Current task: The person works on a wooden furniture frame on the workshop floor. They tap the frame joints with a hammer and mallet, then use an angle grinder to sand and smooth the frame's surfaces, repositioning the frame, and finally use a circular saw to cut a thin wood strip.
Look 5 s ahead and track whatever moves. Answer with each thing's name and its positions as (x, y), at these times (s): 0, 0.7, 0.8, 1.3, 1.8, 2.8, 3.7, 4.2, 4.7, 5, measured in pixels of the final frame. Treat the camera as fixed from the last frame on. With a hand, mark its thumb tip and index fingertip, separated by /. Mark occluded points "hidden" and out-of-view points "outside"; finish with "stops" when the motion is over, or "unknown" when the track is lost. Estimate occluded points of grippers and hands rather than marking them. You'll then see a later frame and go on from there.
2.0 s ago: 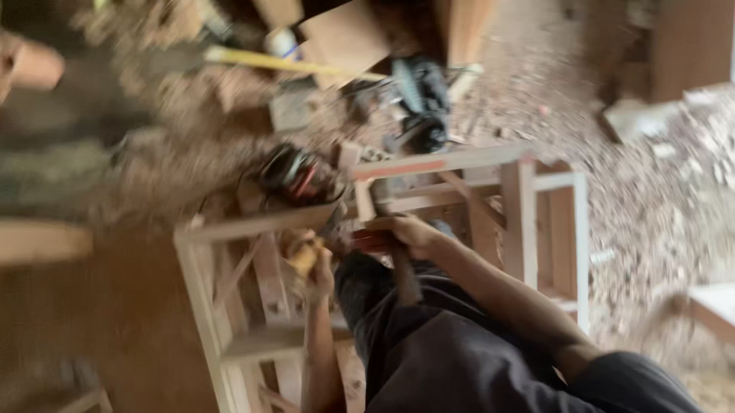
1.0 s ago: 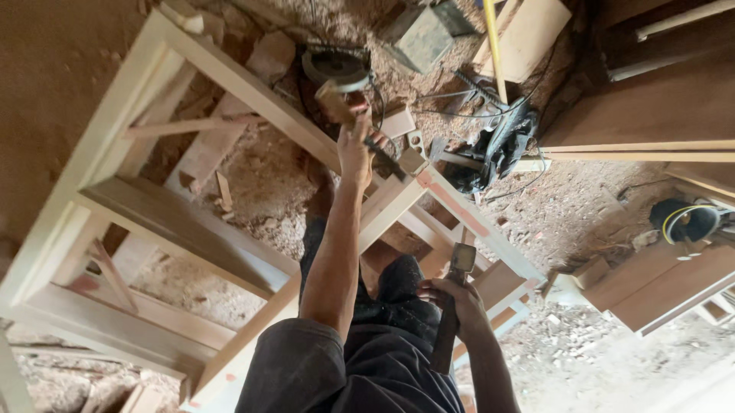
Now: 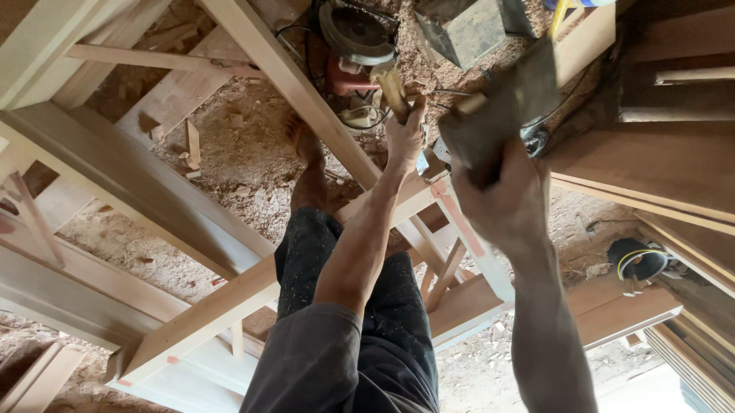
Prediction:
wooden-handled chisel: (402, 115) (403, 114) (404, 112) (379, 110) (397, 105) (402, 107) (572, 232) (567, 320) (536, 320) (531, 316)
hatchet with wooden handle: (496, 132) (420, 34) (426, 29) (460, 90) (447, 87) (403, 44) (408, 327) (399, 334) (394, 344) (473, 396)
left hand: (425, 97)/(423, 110) (431, 86)/(430, 100) (433, 85)/(432, 104) (397, 70)/(399, 96) (426, 75)/(421, 99) (438, 78)/(439, 79) (571, 253)/(555, 248) (560, 333)/(553, 322) (528, 335)/(522, 320) (520, 332)/(515, 317)
right hand: (460, 166)/(479, 155) (423, 67)/(426, 57) (434, 68)/(439, 53) (449, 116)/(463, 100) (432, 110)/(453, 98) (410, 64)/(413, 49) (396, 335)/(394, 330) (394, 341)/(389, 336) (393, 351)/(390, 344) (475, 388)/(473, 385)

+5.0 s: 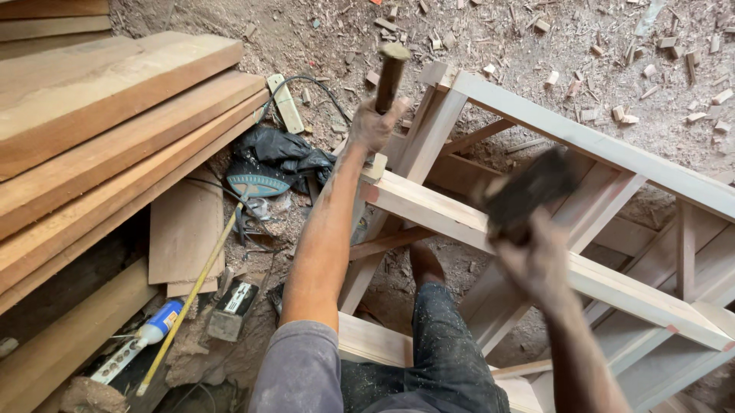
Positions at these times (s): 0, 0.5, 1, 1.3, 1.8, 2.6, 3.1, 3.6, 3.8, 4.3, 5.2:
wooden-handled chisel: (382, 103) (391, 109) (390, 126) (349, 121) (405, 115) (318, 151) (337, 329) (347, 408) (374, 411) outside outside
hatchet with wooden handle: (523, 218) (475, 33) (460, 69) (490, 130) (512, 58) (499, 188) (475, 375) outside outside outside outside
left hand: (417, 103)/(397, 124) (421, 100)/(398, 123) (411, 120)/(400, 137) (375, 114)/(359, 134) (427, 110)/(409, 130) (340, 147)/(328, 152) (349, 325)/(335, 324) (350, 412)/(347, 401) outside/(369, 408) outside outside
right hand: (492, 237)/(501, 219) (468, 58)/(470, 47) (465, 89)/(468, 83) (472, 149)/(484, 140) (500, 78)/(510, 61) (483, 203)/(493, 188) (459, 385)/(470, 372) outside outside outside outside

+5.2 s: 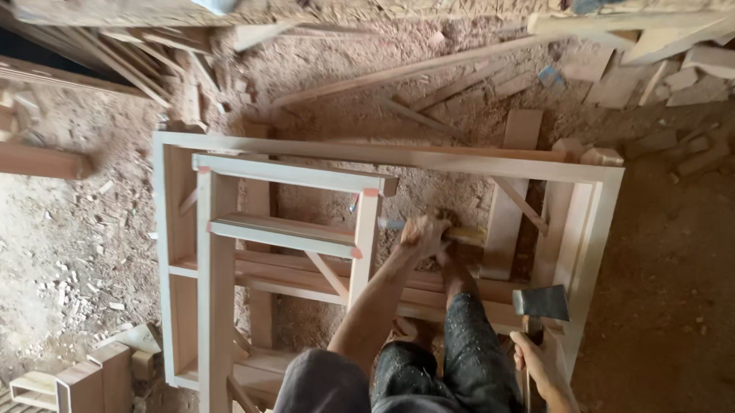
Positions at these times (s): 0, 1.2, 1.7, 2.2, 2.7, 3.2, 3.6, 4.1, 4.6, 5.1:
wooden-handled chisel: (434, 231) (430, 206) (439, 200) (439, 200) (445, 210) (523, 201) (511, 190) (362, 140) (137, 183) (150, 173)
hatchet with wooden handle: (535, 329) (492, 235) (506, 256) (512, 245) (499, 240) (542, 289) (527, 288) (444, 237) (367, 189) (241, 206)
left hand: (451, 242)/(445, 234) (447, 208)/(444, 205) (459, 205)/(458, 202) (455, 208)/(451, 201) (456, 217)/(453, 204) (523, 208)/(532, 183) (518, 199)/(516, 166) (382, 137)/(375, 114) (118, 170)/(133, 162) (133, 159)/(148, 166)
right hand: (511, 328)/(521, 344) (471, 234)/(482, 231) (482, 249)/(494, 249) (485, 234)/(502, 229) (471, 230)/(480, 227) (511, 289)/(519, 294) (500, 262)/(506, 259) (460, 244)/(461, 236) (349, 209)/(353, 198) (240, 224)/(244, 217)

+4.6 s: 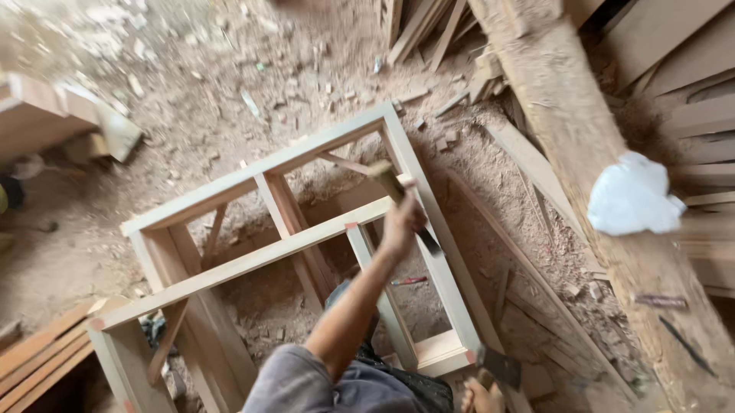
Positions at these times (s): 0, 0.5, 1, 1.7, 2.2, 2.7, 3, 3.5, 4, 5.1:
wooden-handled chisel: (404, 206) (374, 153) (391, 153) (389, 154) (390, 155) (392, 159) (390, 163) (384, 154) (399, 151) (474, 350)
hatchet with wooden handle: (490, 379) (427, 296) (442, 176) (403, 104) (400, 112) (397, 103) (399, 107) (409, 99) (409, 105) (488, 370)
left hand: (413, 193)/(417, 189) (377, 131)/(378, 146) (400, 135)/(400, 152) (397, 133)/(399, 150) (400, 140)/(401, 154) (401, 143)/(402, 159) (402, 149)/(398, 164) (397, 137)/(396, 148) (409, 133)/(411, 141) (443, 366)/(466, 335)
right hand: (463, 369)/(468, 360) (411, 305)/(418, 303) (422, 194)/(428, 188) (407, 108)/(408, 101) (405, 118)/(408, 109) (406, 116)/(403, 108) (403, 118)/(406, 113) (411, 117)/(414, 111) (417, 109)/(417, 101) (475, 350)/(472, 344)

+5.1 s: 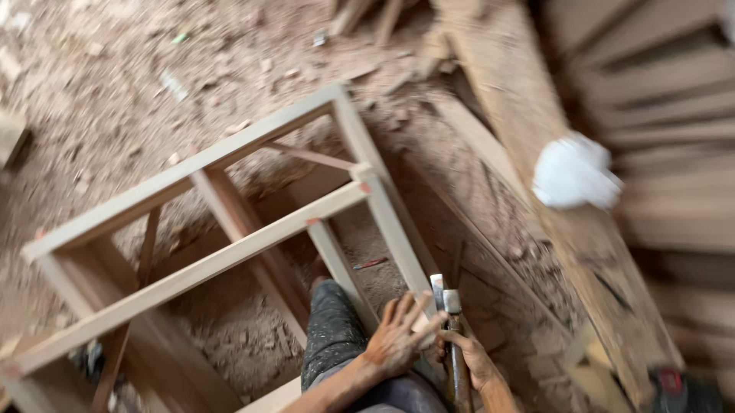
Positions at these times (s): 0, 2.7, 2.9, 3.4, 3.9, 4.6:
left hand: (416, 347)/(436, 316) outside outside outside outside outside
right hand: (444, 328)/(440, 321) outside/(295, 408) outside outside outside outside

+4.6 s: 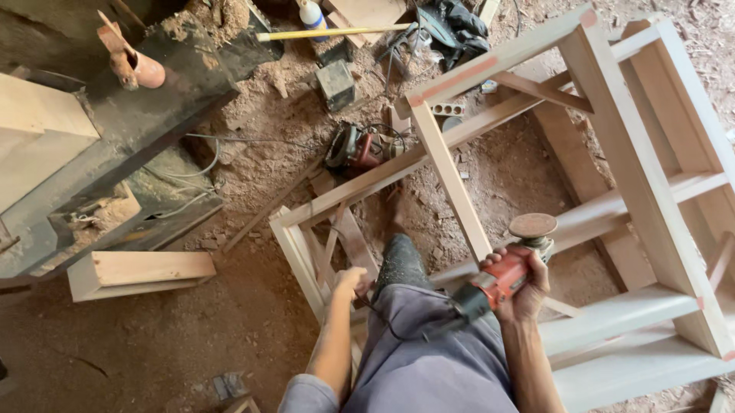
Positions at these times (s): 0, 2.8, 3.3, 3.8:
red circular saw: (359, 150) (311, 122) (305, 128) (312, 130)
left hand: (367, 254)/(358, 259) (323, 137)/(304, 138) (320, 146)/(299, 145) (332, 151)/(314, 148)

